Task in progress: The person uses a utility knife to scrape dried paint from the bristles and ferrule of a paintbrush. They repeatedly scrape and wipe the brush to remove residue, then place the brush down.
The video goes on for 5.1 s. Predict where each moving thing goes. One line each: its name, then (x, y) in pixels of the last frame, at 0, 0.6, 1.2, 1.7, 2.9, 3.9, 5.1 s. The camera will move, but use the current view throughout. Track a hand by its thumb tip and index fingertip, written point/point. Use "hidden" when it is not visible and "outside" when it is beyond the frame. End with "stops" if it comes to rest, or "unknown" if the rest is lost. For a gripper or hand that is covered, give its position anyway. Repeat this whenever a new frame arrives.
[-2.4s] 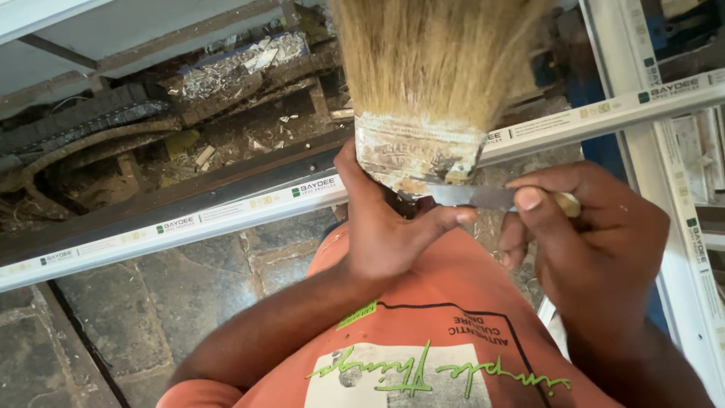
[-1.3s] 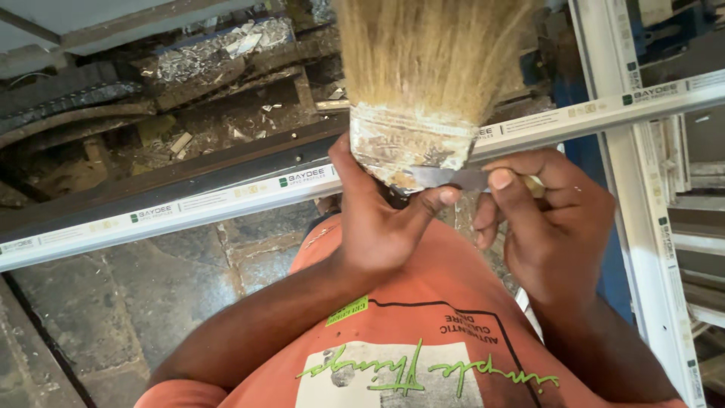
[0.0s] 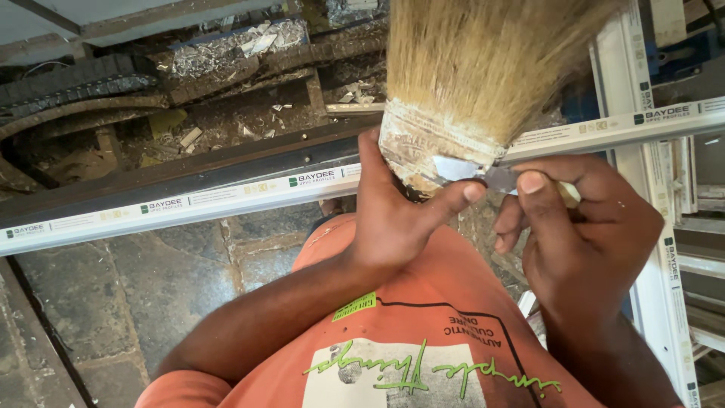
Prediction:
wide paintbrush with tan bristles: (445, 125) (428, 119) (417, 115) (434, 115) (424, 79) (399, 113) (440, 124)
small utility knife: (503, 178) (500, 156) (499, 174) (516, 166) (605, 82) (505, 165) (455, 194)
left hand: (473, 187)/(410, 128) (464, 177)/(410, 125) (463, 188)/(386, 126) (469, 184)/(397, 125) (408, 183)/(391, 121) (439, 190)/(425, 157) (445, 216)/(426, 123)
right hand: (532, 182)/(524, 179) (548, 171)/(539, 177) (536, 172)/(529, 177) (549, 149)/(540, 158) (616, 104)/(622, 76) (521, 189)/(514, 149) (479, 190)/(468, 185)

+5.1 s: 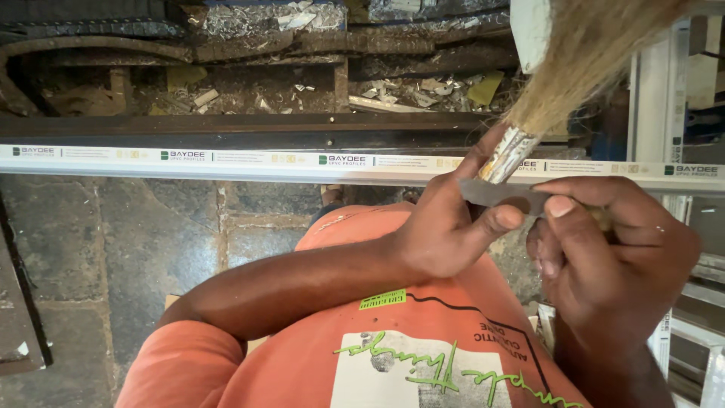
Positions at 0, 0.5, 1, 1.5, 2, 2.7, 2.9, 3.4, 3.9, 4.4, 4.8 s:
wide paintbrush with tan bristles: (523, 131) (529, 132) (515, 135) (528, 121) (523, 115) (552, 135) (556, 135) (549, 136) (556, 135) stops
small utility knife: (532, 201) (531, 192) (683, 121) (669, 170) (681, 188) (562, 188) (568, 188) (567, 183) (572, 181) (572, 190) (562, 181)
left hand: (518, 220)/(499, 128) (519, 201)/(510, 136) (520, 196)/(505, 127) (507, 182)/(509, 162) (492, 174)/(466, 113) (518, 204)/(492, 124) (531, 198)/(503, 129) (546, 196)/(506, 149) (553, 187)/(517, 149) (544, 202)/(501, 157) (541, 185)/(507, 154)
right hand: (560, 201)/(548, 194) (560, 193)/(551, 187) (722, 125)/(691, 135) (684, 185)/(669, 183) (677, 224)/(666, 216) (589, 189)/(587, 179) (594, 188)/(590, 183) (597, 183)/(586, 185) (602, 176)/(593, 180) (601, 188)/(596, 182) (588, 184)/(581, 176)

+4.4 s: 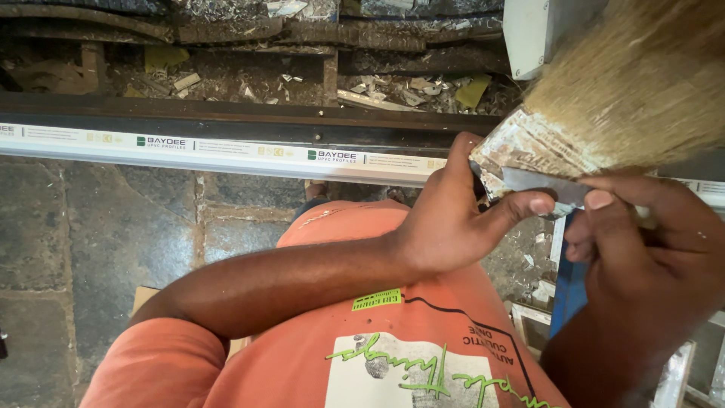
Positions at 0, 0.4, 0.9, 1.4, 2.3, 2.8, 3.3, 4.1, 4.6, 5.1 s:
wide paintbrush with tan bristles: (555, 141) (556, 141) (557, 143) (553, 141) (520, 135) (514, 129) (513, 130) (521, 132) (510, 129) (522, 134)
small utility knife: (569, 193) (562, 183) (570, 196) (562, 179) (510, 186) (496, 189) (499, 185) (506, 181) (507, 188) (524, 179)
left hand: (540, 204)/(497, 157) (539, 186)/(503, 154) (543, 203)/(498, 155) (539, 182)/(504, 155) (493, 184)/(475, 160) (480, 187)/(471, 157) (477, 177)/(465, 166) (480, 174)/(472, 169) (486, 185)/(469, 157) (494, 169)/(475, 158)
right hand: (598, 192)/(593, 185) (588, 187)/(581, 180) (595, 197)/(594, 188) (586, 183)/(581, 176) (536, 189)/(524, 183) (517, 195)/(505, 189) (520, 191)/(501, 189) (526, 190)/(509, 191) (527, 189)/(514, 186) (543, 184)/(530, 190)

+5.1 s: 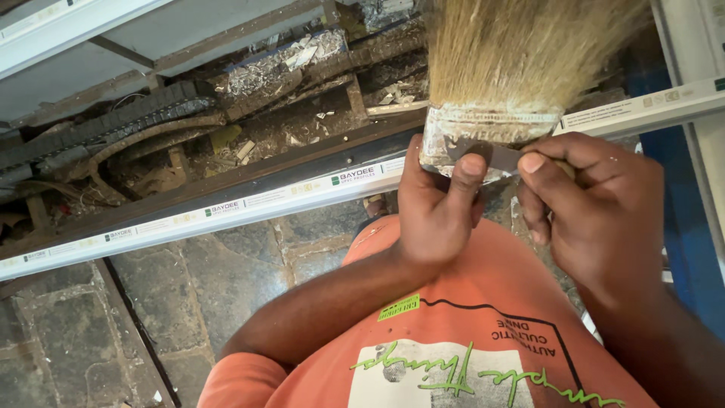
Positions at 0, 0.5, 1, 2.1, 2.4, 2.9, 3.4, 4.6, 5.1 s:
wide paintbrush with tan bristles: (494, 114) (487, 112) (500, 110) (480, 123) (475, 131) (478, 131) (479, 133) (479, 122) (473, 127)
small utility knife: (509, 159) (506, 167) (520, 155) (510, 177) (505, 183) (507, 180) (513, 168) (500, 155) (497, 163)
left hand: (473, 158)/(460, 149) (477, 168)/(456, 148) (488, 157)/(470, 135) (486, 193)/(453, 118) (477, 204)/(449, 131) (478, 192)/(456, 138) (481, 173)/(469, 146) (471, 160)/(477, 149) (464, 171)/(470, 157)
right hand: (528, 159)/(520, 167) (525, 163)/(514, 170) (539, 151)/(530, 157) (533, 172)/(522, 171) (530, 178)/(519, 180) (531, 176)/(521, 176) (535, 165)/(527, 170) (519, 149)/(512, 150) (513, 154)/(507, 154)

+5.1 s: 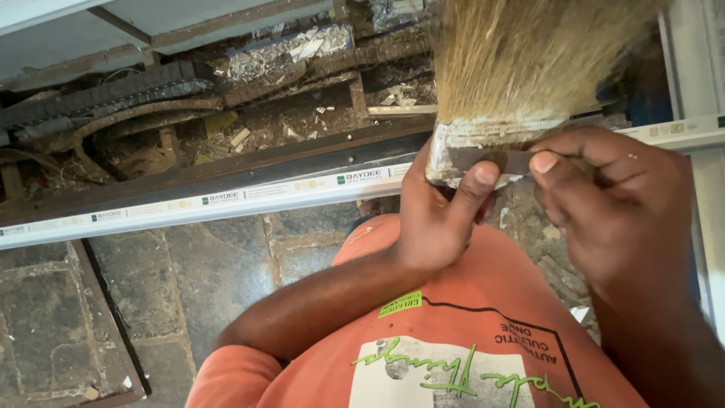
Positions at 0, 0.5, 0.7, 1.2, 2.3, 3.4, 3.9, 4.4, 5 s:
wide paintbrush with tan bristles: (497, 125) (494, 119) (489, 123) (489, 120) (485, 125) (460, 106) (497, 112) (509, 112) (481, 106)
small utility knife: (519, 162) (514, 147) (508, 156) (507, 150) (524, 156) (612, 170) (682, 169) (627, 169) (588, 178)
left hand: (487, 167)/(489, 155) (480, 147)/(486, 160) (478, 158)/(484, 152) (471, 150)/(478, 155) (485, 152)/(488, 151) (448, 163)/(428, 128) (491, 172)/(473, 119) (484, 175)/(473, 117) (448, 144)/(459, 126)
right hand: (536, 153)/(529, 155) (538, 145)/(533, 142) (532, 154)/(520, 164) (528, 147)/(520, 152) (550, 159)/(541, 152) (626, 172)/(626, 166) (691, 195)/(704, 176) (644, 188)/(634, 166) (595, 197)/(602, 176)

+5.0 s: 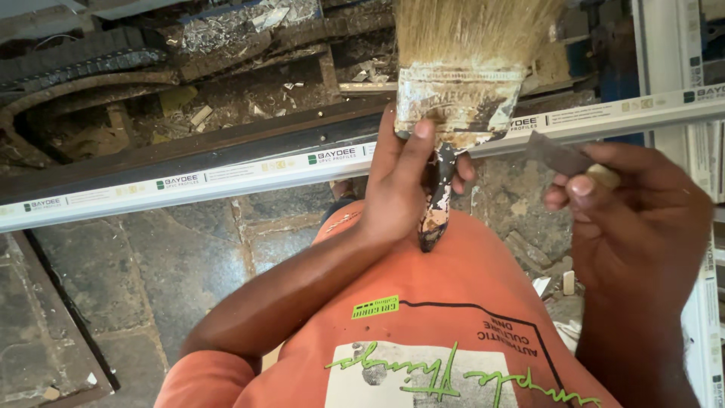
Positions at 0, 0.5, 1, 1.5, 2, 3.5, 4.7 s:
wide paintbrush with tan bristles: (460, 82) (474, 84) (478, 79) (472, 77) (462, 76) (468, 91) (453, 83)
small utility knife: (572, 162) (529, 178) (465, 169) (489, 145) (557, 137) (497, 171) (478, 189)
left hand: (425, 125)/(437, 104) (464, 196)/(457, 150) (463, 210)/(463, 138) (463, 199)/(468, 157) (471, 187)/(453, 122) (481, 175)/(470, 142) (467, 183)/(457, 128)
right hand: (579, 182)/(587, 159) (549, 184)/(543, 172) (474, 142)/(484, 127) (511, 127)/(513, 133) (577, 151)/(563, 164) (518, 176)/(509, 183) (496, 191)/(489, 202)

